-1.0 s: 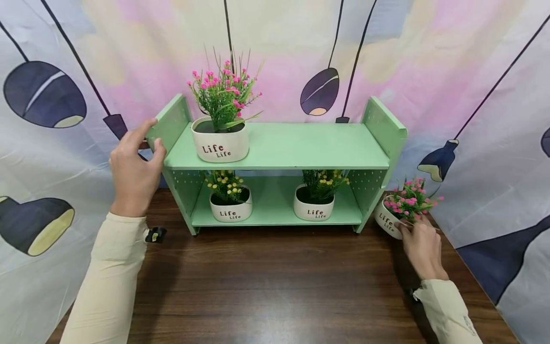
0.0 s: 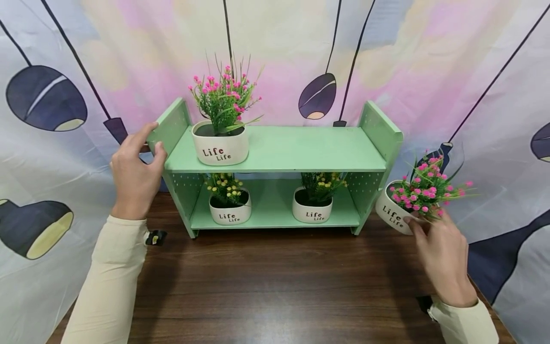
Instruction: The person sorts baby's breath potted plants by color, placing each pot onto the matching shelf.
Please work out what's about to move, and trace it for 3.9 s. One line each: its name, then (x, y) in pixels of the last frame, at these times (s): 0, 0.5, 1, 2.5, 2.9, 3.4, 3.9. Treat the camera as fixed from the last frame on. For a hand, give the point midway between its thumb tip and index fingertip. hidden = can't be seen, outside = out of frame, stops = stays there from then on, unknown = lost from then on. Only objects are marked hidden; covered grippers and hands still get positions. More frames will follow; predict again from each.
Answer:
white pot with pink flowers: (408, 200) (409, 189) (393, 173) (328, 130) (326, 129) stops
right hand: (405, 218) (408, 212) (399, 196) (334, 142) (331, 140) stops

